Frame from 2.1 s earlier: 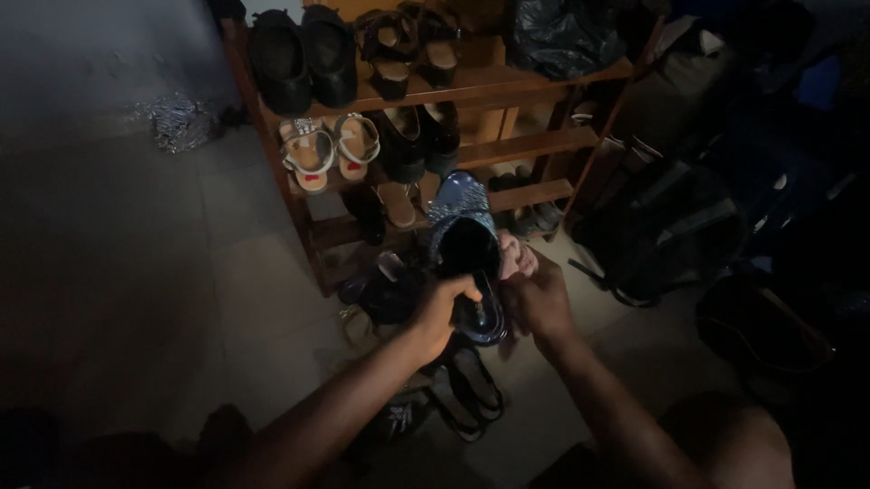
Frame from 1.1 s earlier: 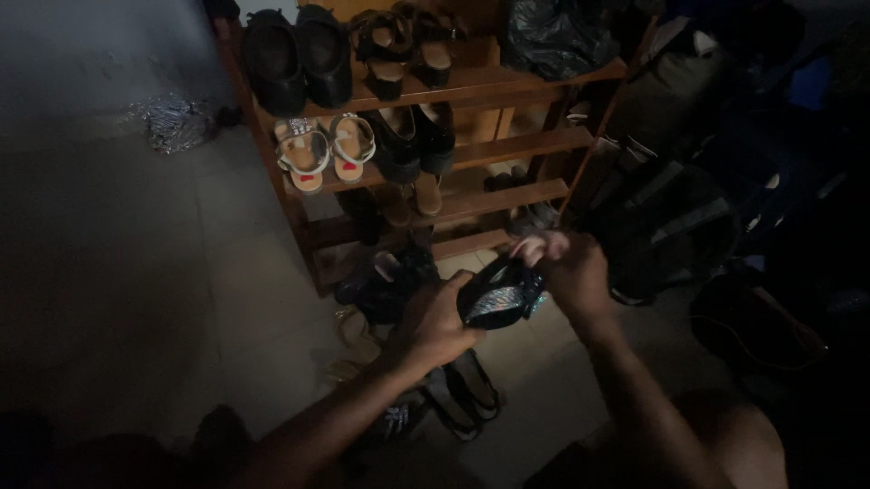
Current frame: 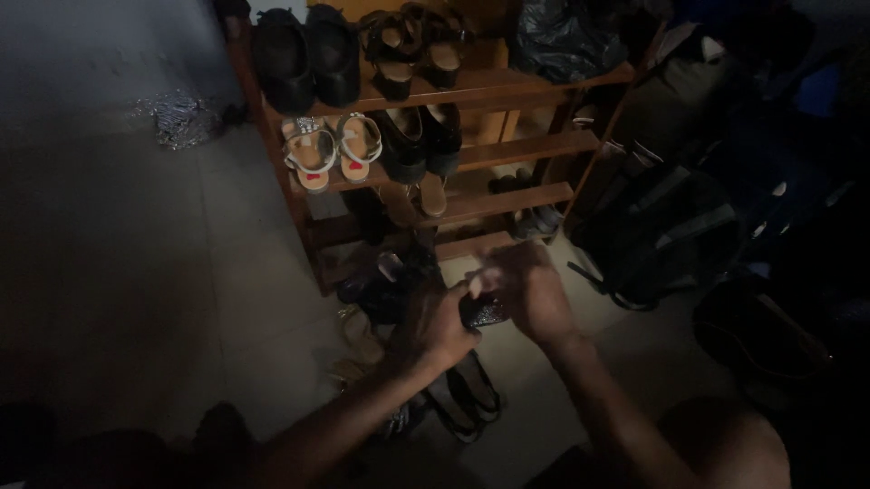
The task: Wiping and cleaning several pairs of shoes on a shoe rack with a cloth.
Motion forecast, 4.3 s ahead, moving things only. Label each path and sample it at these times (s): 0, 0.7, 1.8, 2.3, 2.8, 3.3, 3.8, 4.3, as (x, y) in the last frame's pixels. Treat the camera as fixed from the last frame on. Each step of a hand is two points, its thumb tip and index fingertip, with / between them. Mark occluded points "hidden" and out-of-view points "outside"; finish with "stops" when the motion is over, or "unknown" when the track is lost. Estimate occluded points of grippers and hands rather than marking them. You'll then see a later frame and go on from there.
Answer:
black slide sandal with glittery bow: (484, 307) (478, 303) (480, 308) (501, 294) (501, 293) (485, 305) (475, 309) (499, 290)
pink cloth: (488, 277) (488, 273) (480, 284) (553, 258) (553, 256) (492, 277) (484, 284) (549, 251)
left hand: (477, 333)/(475, 295) (473, 332)/(464, 301) (471, 333)/(461, 298) (484, 336)/(473, 288) (487, 334)/(476, 290) (485, 335)/(467, 288) (482, 330)/(469, 296) (482, 329)/(469, 274)
right hand: (489, 284)/(481, 282) (482, 278)/(492, 261) (480, 282)/(478, 287) (549, 266)/(554, 252) (548, 258)/(551, 246) (487, 277)/(487, 279) (484, 280)/(486, 274) (549, 246)/(550, 244)

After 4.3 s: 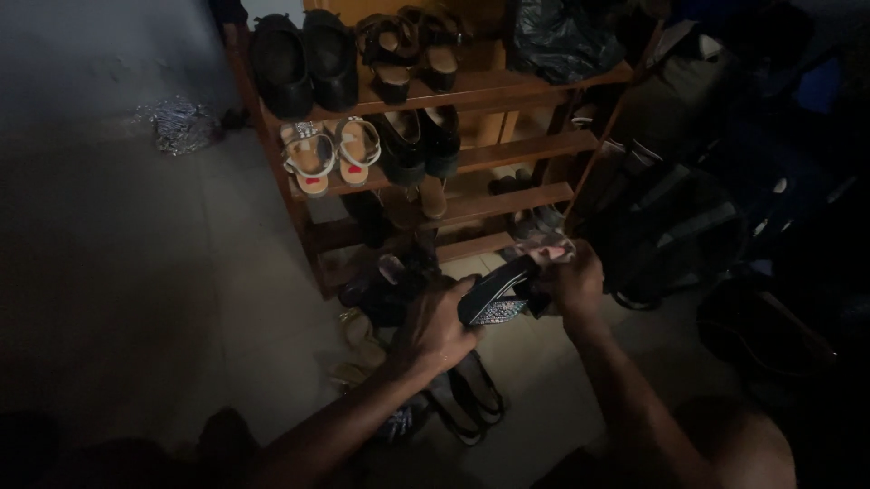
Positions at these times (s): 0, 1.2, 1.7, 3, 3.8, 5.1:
black slide sandal with glittery bow: (499, 292) (506, 282) (485, 272) (476, 273) (484, 264) (483, 239)
pink cloth: (548, 253) (567, 244) (550, 263) (484, 285) (496, 295) (497, 291)
left hand: (482, 331)/(469, 277) (495, 323)/(486, 296) (473, 279)/(479, 301) (464, 268)/(460, 284) (471, 272)/(446, 269) (476, 248)/(464, 257)
right hand: (549, 248)/(550, 246) (568, 240)/(552, 236) (567, 238)/(555, 232) (476, 295)/(469, 286) (486, 286)/(490, 280) (465, 294)/(504, 262)

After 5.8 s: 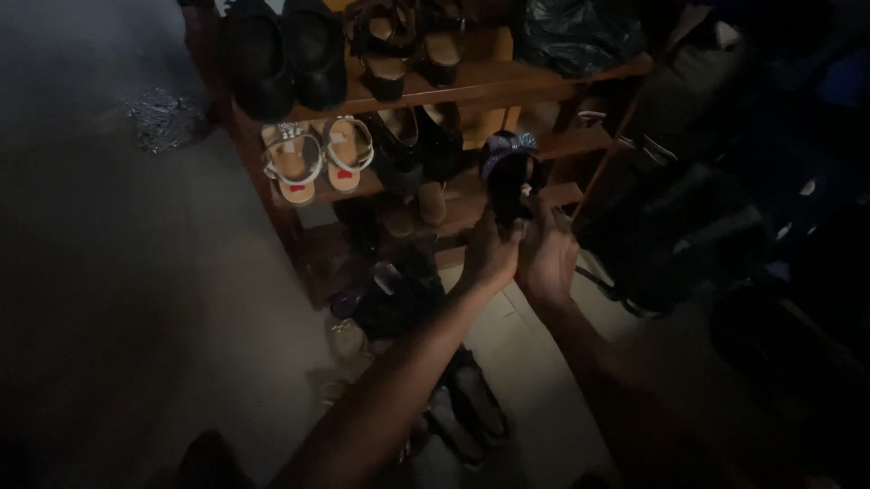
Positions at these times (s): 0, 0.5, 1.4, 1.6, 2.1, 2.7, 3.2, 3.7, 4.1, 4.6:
black slide sandal with glittery bow: (511, 181) (495, 140) (486, 125) stops
black slide sandal with glittery bow: (359, 225) (359, 225) (359, 225) (359, 225) (359, 225) (359, 225) (359, 225) (351, 217) (350, 219) (379, 226)
pink cloth: (525, 217) (511, 176) hidden hidden hidden (487, 198) (410, 249) (386, 271) (379, 273) (411, 297)
left hand: (521, 219)/(500, 196) (512, 172)/(481, 152) (520, 163)/(477, 144) (517, 159)/(474, 141) (513, 155)/(476, 143) (470, 206)/(454, 211) (391, 226)/(358, 217) (366, 237)/(348, 234) (367, 237)/(357, 238) (392, 244)/(391, 245)
right hand: (514, 225)/(529, 193) (510, 158)/(510, 150) (501, 152)/(500, 136) (495, 149)/(496, 131) (494, 147)/(499, 125) (475, 198)/(491, 187) (395, 212)/(397, 213) (373, 223)/(374, 226) (374, 233)/(375, 239) (408, 245)/(415, 245)

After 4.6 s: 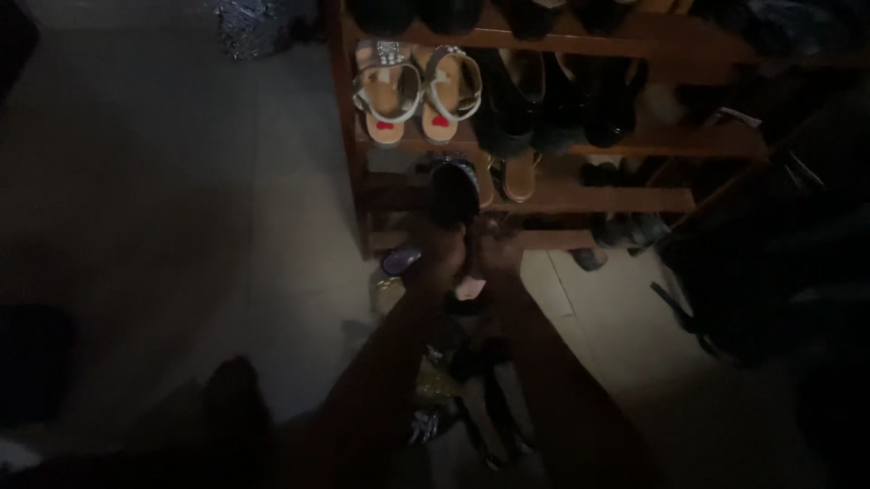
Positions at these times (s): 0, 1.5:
black slide sandal with glittery bow: (453, 194) (604, 312)
pink cloth: (470, 280) (612, 418)
left hand: (463, 219)/(461, 219) (599, 372)/(558, 308)
right hand: (481, 224)/(487, 225) (624, 353)/(618, 347)

